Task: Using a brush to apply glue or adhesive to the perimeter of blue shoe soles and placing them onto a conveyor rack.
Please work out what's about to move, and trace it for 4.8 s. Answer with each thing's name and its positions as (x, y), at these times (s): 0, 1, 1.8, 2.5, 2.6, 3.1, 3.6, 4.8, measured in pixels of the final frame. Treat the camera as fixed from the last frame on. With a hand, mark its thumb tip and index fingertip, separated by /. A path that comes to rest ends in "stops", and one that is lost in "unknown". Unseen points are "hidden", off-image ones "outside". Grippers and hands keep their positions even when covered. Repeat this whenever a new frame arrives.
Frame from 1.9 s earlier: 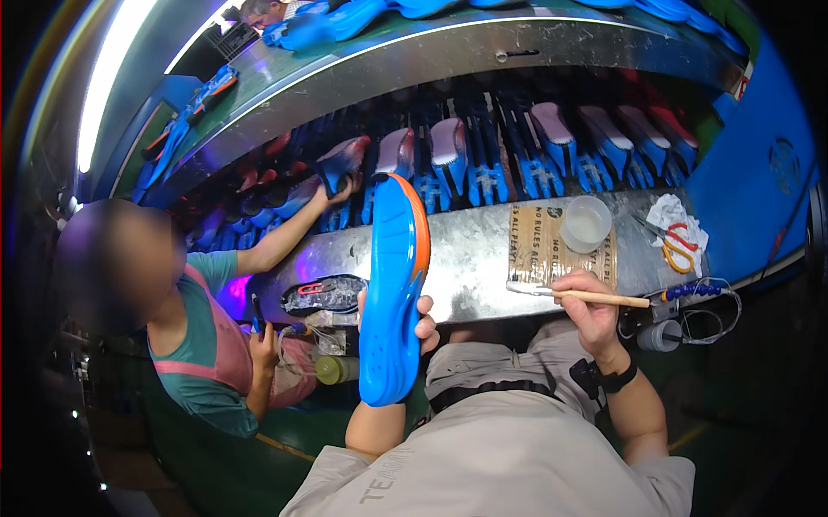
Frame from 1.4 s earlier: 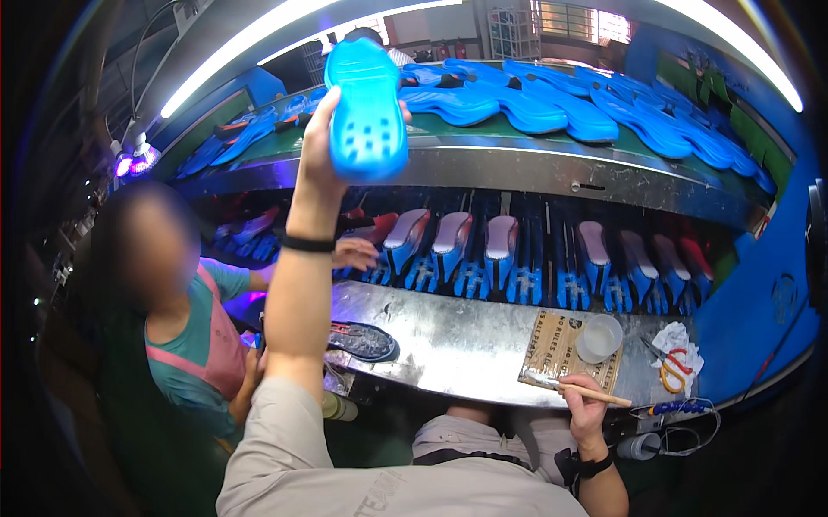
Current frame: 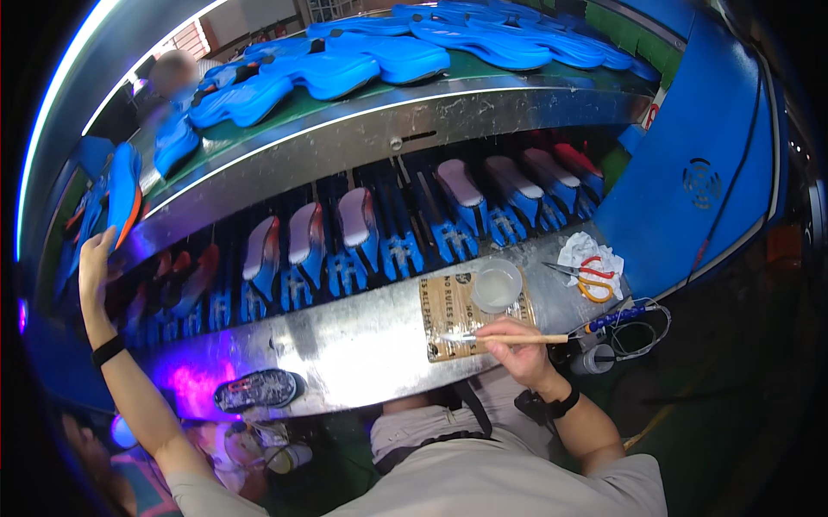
wooden-handled glue brush: (507, 339) (536, 272) (474, 331) (441, 371) (441, 377) (450, 405) (472, 346) (459, 360)
blue and orange shoe sole: (123, 191) (335, 366) (348, 365) (353, 371) (346, 369) (323, 364) (301, 372) (104, 179)
left hand: (111, 225)/(115, 241) (341, 414)/(352, 368) (374, 435)/(358, 368) (374, 448)/(367, 371) (366, 448)/(366, 371) (350, 441)/(349, 365) (264, 430)/(323, 366) (117, 189)/(111, 178)
right hand: (487, 346)/(480, 336) (512, 278)/(511, 276) (452, 333)/(445, 324) (418, 377)/(408, 371) (419, 386)/(410, 380) (426, 414)/(419, 410) (454, 351)/(446, 341) (446, 361)/(438, 351)

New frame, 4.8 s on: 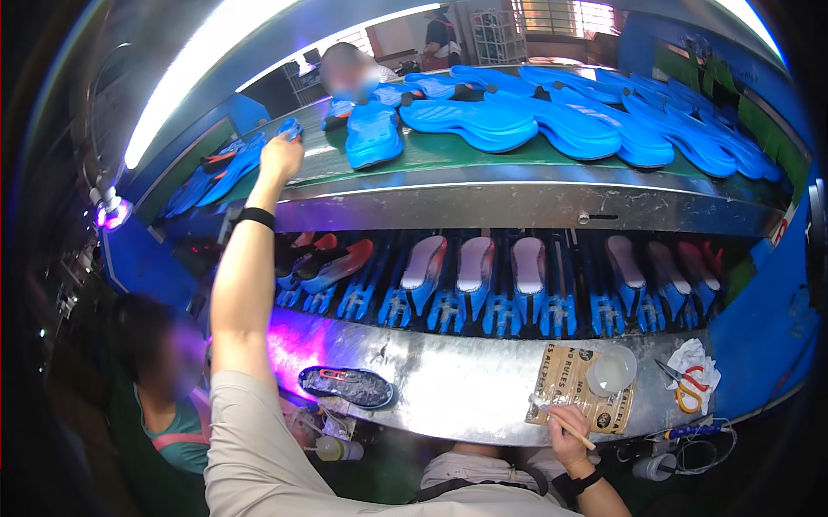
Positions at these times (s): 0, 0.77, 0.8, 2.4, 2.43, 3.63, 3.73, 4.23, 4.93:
wooden-handled glue brush: (565, 424) (565, 420) (568, 420) (563, 404) (561, 403) (547, 467) (562, 462) (581, 430) (582, 445)
blue and orange shoe sole: (287, 132) (354, 114) stops
blue and orange shoe sole: hidden (258, 151) (261, 152) (476, 400) (476, 401) (455, 390) (450, 388) (436, 386) (437, 388)
left hand: (297, 146)/(292, 133) (275, 163)/(276, 169) (274, 167)/(275, 173) (465, 468)/(479, 409) (465, 470)/(480, 411) (446, 462)/(471, 405) (435, 458)/(471, 403) (372, 421)/(456, 407) (378, 423)/(451, 407)
right hand: (554, 421)/(552, 411) (553, 418)/(554, 408) (555, 416)/(556, 407) (543, 406)/(539, 393) (540, 405)/(536, 391) (520, 471)/(516, 464) (536, 465)/(530, 455) (569, 428)/(566, 413) (583, 455)/(574, 439)

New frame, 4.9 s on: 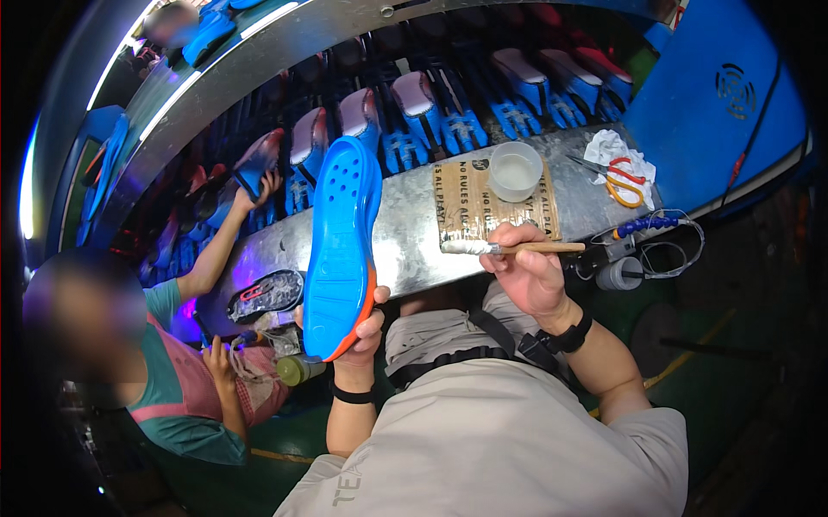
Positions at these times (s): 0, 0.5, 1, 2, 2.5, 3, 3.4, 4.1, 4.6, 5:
wooden-handled glue brush: (517, 247) (511, 232) (484, 234) (487, 249) (490, 247) (546, 156) (545, 154) (425, 219) (418, 245) (417, 219)
blue and orange shoe sole: (342, 249) (360, 231) (323, 253) (151, 76) stops
blue and orange shoe sole: hidden hidden (72, 191) (114, 151) (101, 179) (247, 248) (360, 310) (363, 289) (353, 285) (357, 286)
left hand: (295, 310)/(358, 259) (301, 279)/(375, 242) (272, 325)/(339, 267) (116, 182)/(98, 195) (96, 218)/(101, 226) (148, 275)/(143, 255) (321, 301)/(364, 275) (354, 321)/(369, 276) (341, 316)/(360, 274) (344, 323)/(366, 277)
right hand: (524, 259)/(505, 242) (507, 244)/(491, 231) (472, 236)/(462, 227) (475, 250)/(469, 242) (470, 249)/(468, 243) (523, 160)/(522, 158) (524, 161)/(525, 158) (399, 229)/(393, 220) (395, 256)/(388, 248) (392, 227)/(384, 216)

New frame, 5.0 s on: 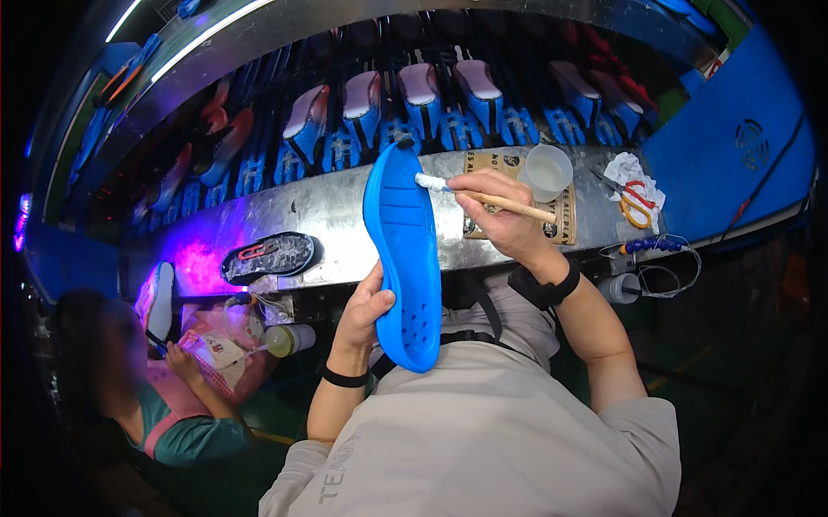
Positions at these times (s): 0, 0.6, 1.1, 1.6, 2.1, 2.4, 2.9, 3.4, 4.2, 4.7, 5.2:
wooden-handled glue brush: (488, 198) (490, 239) (498, 263) (553, 227) (552, 188) (505, 83) (398, 65) (402, 59) (408, 72) (405, 57) (411, 62)
blue and orange shoe sole: (404, 256) (391, 245) (384, 234) (332, 188) (195, 1) stops
left hand: (392, 293)/(406, 249) (383, 281)/(394, 239) (374, 266)/(383, 225) (284, 235)/(312, 175) (241, 93)/(245, 80) (383, 131)/(345, 126) (395, 130)/(358, 129) (395, 130)/(358, 130) (398, 130)/(362, 127) stops
right hand: (460, 201)/(453, 188) (460, 253)/(453, 245) (469, 275)/(461, 268) (535, 226)/(529, 210) (528, 186)/(519, 173) (475, 90)/(471, 92) (378, 77)/(389, 84) (383, 74)/(388, 83) (392, 82)/(395, 95) (384, 69)/(390, 75) (392, 79)/(391, 82)

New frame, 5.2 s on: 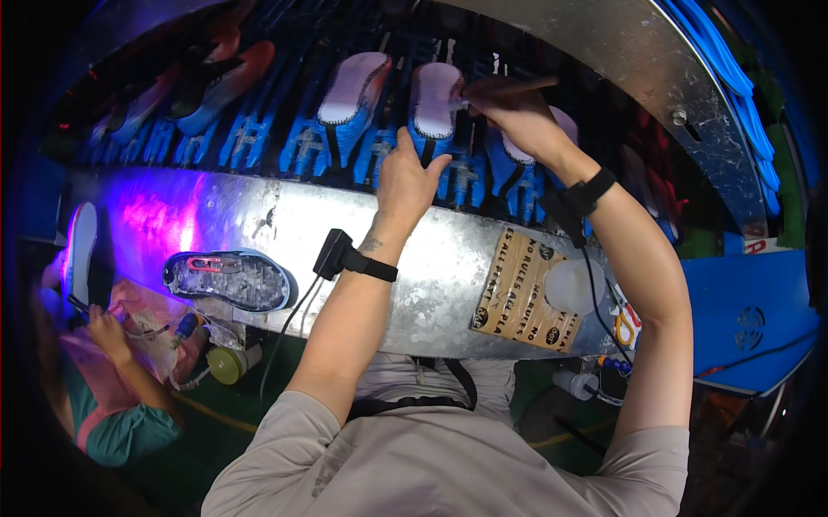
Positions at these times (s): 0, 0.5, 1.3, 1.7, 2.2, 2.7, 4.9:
wooden-handled glue brush: (505, 92) (486, 137) (563, 149) (604, 277) (512, 370) (454, 430) (477, 459)
left hand: (445, 158)/(402, 132) (449, 161)/(407, 131) (448, 161)/(418, 139) (445, 198)/(439, 180) (499, 380)/(506, 356) (454, 410)/(446, 407) (483, 445)/(471, 436)
right hand: (472, 101)/(465, 100) (471, 133)/(460, 122) (553, 141)/(527, 143) (622, 258)/(592, 275) (534, 343)/(492, 362) (493, 469)/(475, 473) (503, 433)/(506, 426)

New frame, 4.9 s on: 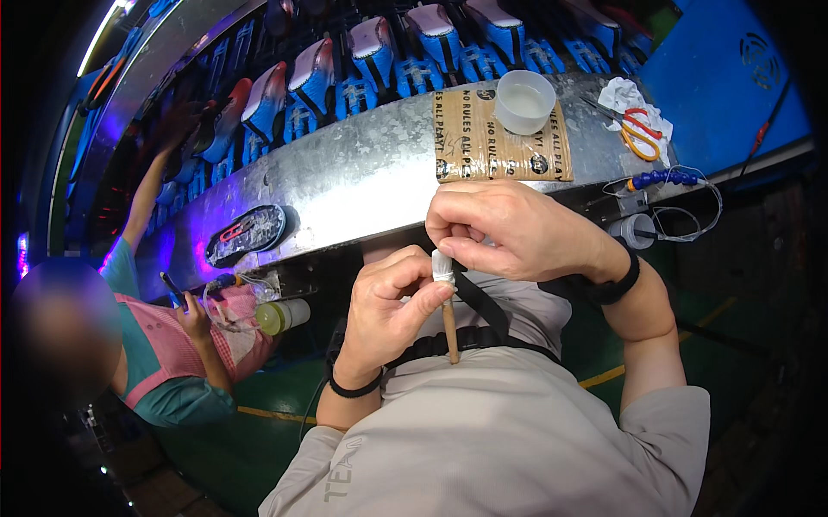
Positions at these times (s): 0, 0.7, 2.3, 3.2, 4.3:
wooden-handled glue brush: (446, 304) (443, 302) (438, 288) (463, 190) (523, 148)
blue and orange shoe sole: (96, 74) (96, 74) (96, 74) (115, 60) (169, 15)
left hand: (456, 287)/(443, 281) (450, 284)/(439, 278) (430, 251)/(436, 254) (113, 91)/(106, 93) (177, 58)/(187, 44)
right hand: (446, 246)/(453, 240) (446, 242)/(445, 233) (463, 308)/(438, 304) (461, 210)/(453, 189) (526, 146)/(513, 140)

